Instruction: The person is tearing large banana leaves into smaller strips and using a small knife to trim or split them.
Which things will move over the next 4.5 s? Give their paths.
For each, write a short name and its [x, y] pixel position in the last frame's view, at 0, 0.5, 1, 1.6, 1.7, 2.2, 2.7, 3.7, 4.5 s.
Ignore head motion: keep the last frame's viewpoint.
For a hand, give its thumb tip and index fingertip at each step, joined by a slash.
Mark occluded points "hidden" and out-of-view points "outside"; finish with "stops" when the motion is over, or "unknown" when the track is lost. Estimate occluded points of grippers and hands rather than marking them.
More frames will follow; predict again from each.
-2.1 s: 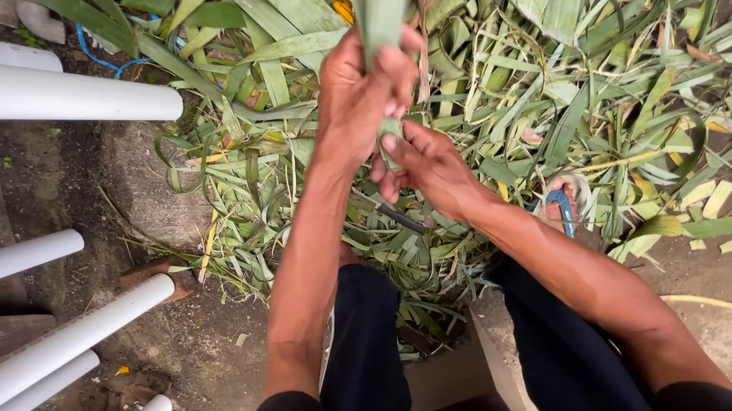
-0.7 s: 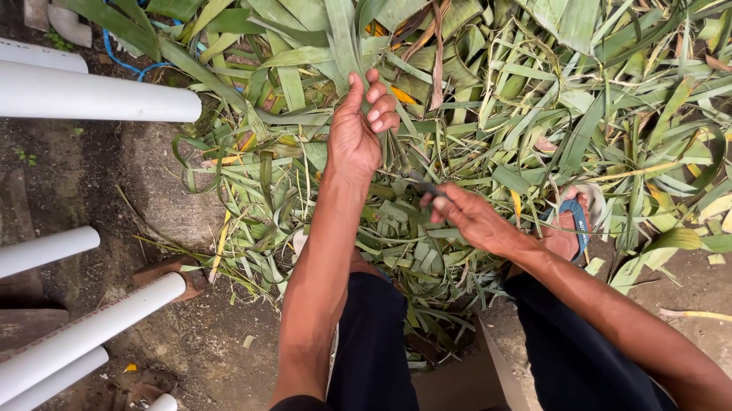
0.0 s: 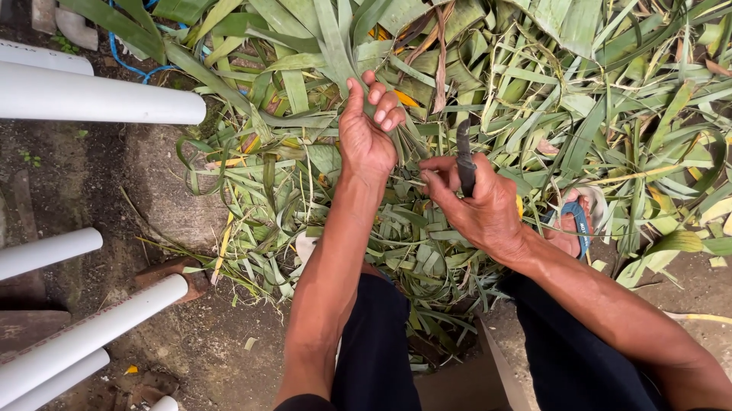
small black-handled knife: [464, 162] [467, 144] [460, 140] [457, 151] [455, 153] [463, 159] [472, 147] [458, 149] [451, 157]
bundle of long banana leaf strips: [341, 59] [337, 56] [342, 60] [345, 63] [344, 63] [353, 70] [358, 74] stops
left hand: [351, 80]/[370, 77] [346, 79]/[364, 74] [352, 82]/[370, 78] [349, 82]/[376, 79] [349, 82]/[374, 79] [358, 89]/[384, 80] [365, 91]/[391, 84] [367, 91]/[392, 87] [371, 90]/[396, 88]
right hand: [427, 177]/[459, 186] [423, 169]/[451, 150] [427, 172]/[442, 143] [428, 180]/[450, 167] [422, 180]/[447, 168] [421, 181]/[451, 172] [431, 169]/[457, 167] [429, 166]/[453, 166] [427, 176]/[445, 176]

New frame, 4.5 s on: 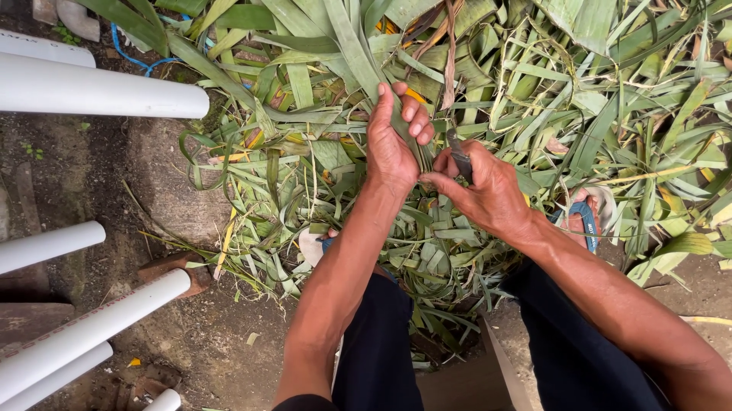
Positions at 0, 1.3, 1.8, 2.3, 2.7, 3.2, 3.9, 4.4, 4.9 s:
small black-handled knife: [460, 158] [471, 165] [447, 164] [448, 155] [449, 160] [503, 126] [609, 76] [465, 161] [471, 164]
bundle of long banana leaf strips: [366, 69] [364, 62] [379, 59] [373, 57] [373, 58] [387, 59] [560, 74] [373, 63] [394, 74]
left hand: [378, 87]/[403, 85] [391, 83]/[408, 83] [406, 85]/[422, 86] [403, 83]/[417, 83] [405, 84]/[419, 87] [413, 99]/[429, 104] [473, 152]/[483, 153] [397, 111]/[417, 118] [411, 106]/[430, 110]
right hand: [433, 176]/[452, 176] [494, 169]/[487, 162] [451, 175]/[461, 155] [458, 167]/[464, 150] [457, 174]/[463, 156] [490, 143]/[496, 132] outside [448, 164]/[447, 176] [434, 176]/[439, 173]

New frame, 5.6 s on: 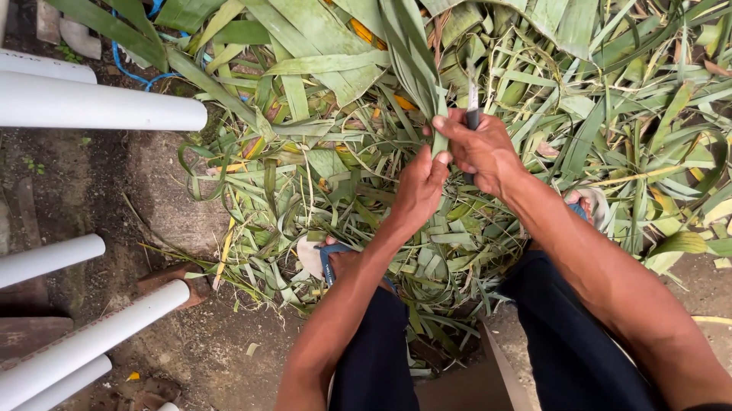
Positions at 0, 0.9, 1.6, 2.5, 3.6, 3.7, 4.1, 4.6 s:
small black-handled knife: [472, 116] [460, 153] [462, 153] [476, 135] [465, 136] [467, 138] stops
bundle of long banana leaf strips: [421, 71] [419, 86] [438, 81] [456, 79] stops
left hand: [437, 156]/[448, 157] [414, 148]/[432, 149] [418, 150]/[436, 144] [415, 118]/[456, 135] [389, 112]/[446, 138] [389, 111]/[447, 137] [394, 119]/[449, 143] [370, 116]/[448, 144]
right hand: [439, 121]/[444, 122] [451, 137]/[421, 130] [463, 144]/[438, 120] [475, 127]/[449, 101] [468, 132]/[444, 104] [470, 131]/[446, 103] [468, 135]/[446, 108] [468, 136]/[445, 110]

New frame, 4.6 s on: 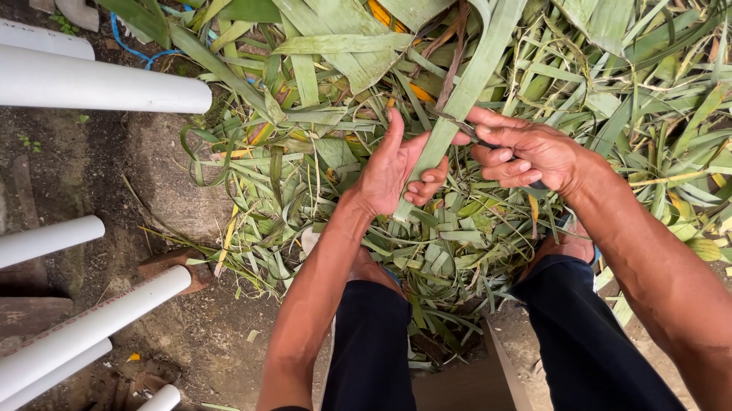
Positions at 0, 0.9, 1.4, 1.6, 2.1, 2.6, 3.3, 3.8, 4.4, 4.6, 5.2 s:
small black-handled knife: [480, 139] [479, 140] [489, 145] [489, 146] [488, 147] [485, 119] [481, 136] [493, 135] [487, 136] [484, 137] hidden
left hand: [386, 109]/[464, 141] [370, 112]/[460, 144] [435, 134]/[459, 157] [432, 132]/[462, 156] [408, 118]/[463, 154] [402, 102]/[469, 136] [407, 119]/[468, 148] [413, 111]/[473, 145] [410, 109]/[469, 145] [409, 110]/[468, 145] [427, 115]/[474, 152]
right hand: [486, 134]/[463, 104] [483, 134]/[459, 108] [489, 139]/[463, 111] [489, 139]/[463, 111] [487, 139]/[465, 108] [500, 132]/[470, 101] [487, 134]/[464, 112] [494, 129]/[468, 105] [489, 131]/[467, 106] [488, 134]/[467, 109] [493, 148]/[468, 119]

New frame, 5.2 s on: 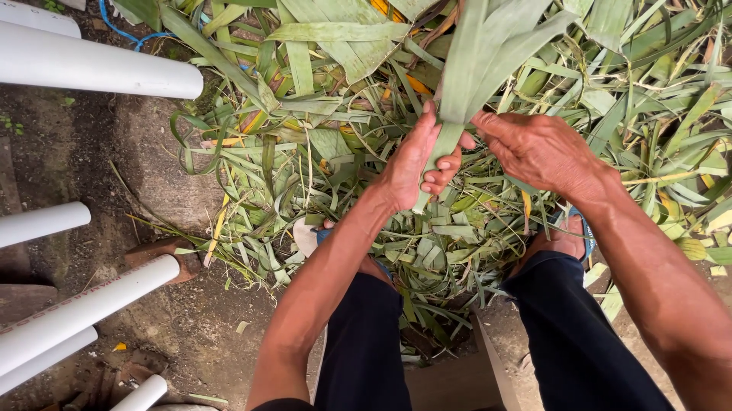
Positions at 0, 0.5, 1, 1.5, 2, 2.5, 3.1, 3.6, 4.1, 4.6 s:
small black-handled knife: hidden hidden hidden [500, 131] [515, 132] [502, 155] [526, 152] [535, 161] outside [484, 150]
bundle of long banana leaf strips: [471, 74] [468, 123] [456, 160] [446, 204] [436, 199] [426, 217] [429, 218] [411, 222] [399, 182] [451, 162]
left hand: [426, 106]/[472, 145] [453, 171]/[456, 167] [460, 116]/[483, 129] [462, 164]/[480, 145] [462, 153]/[475, 153] [461, 187]/[479, 178] [473, 193]/[500, 176] [469, 202]/[493, 190] [426, 142]/[442, 132] [460, 111]/[459, 98]
right hand: [491, 141]/[467, 111] [511, 139]/[505, 141] [574, 121]/[526, 116] [515, 141]/[501, 101] [509, 146]/[498, 102] [508, 169]/[496, 112] [529, 168]/[529, 95] [542, 177]/[540, 94] [688, 107]/[695, 73] [447, 160]/[455, 159]

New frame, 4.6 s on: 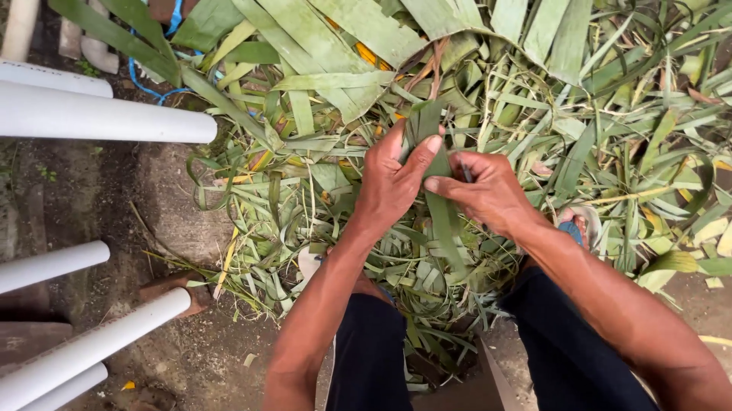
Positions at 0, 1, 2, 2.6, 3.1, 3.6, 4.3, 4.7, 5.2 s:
small black-handled knife: [465, 171] [536, 141] hidden hidden [515, 164] [474, 191] [492, 171] [451, 178] [439, 185]
bundle of long banana leaf strips: [435, 183] [503, 134] [497, 169] [494, 158] [484, 146] [439, 176] [418, 190] [422, 171] [427, 183]
stack of short banana leaf strips: hidden [332, 149] outside hidden hidden hidden hidden hidden hidden
left hand: [435, 137]/[436, 127] [328, 134]/[334, 131] outside outside [257, 171]/[243, 136] [431, 146]/[440, 126] [407, 165]/[416, 162] [423, 175]/[429, 162] [427, 178]/[437, 168]
right hand: [433, 182]/[440, 180] [499, 156]/[522, 152] [504, 141]/[496, 156] [500, 136]/[497, 146] [483, 173]/[492, 179] [440, 206]/[450, 213] [478, 181]/[472, 147] [487, 209]/[455, 185] [488, 213]/[456, 192]

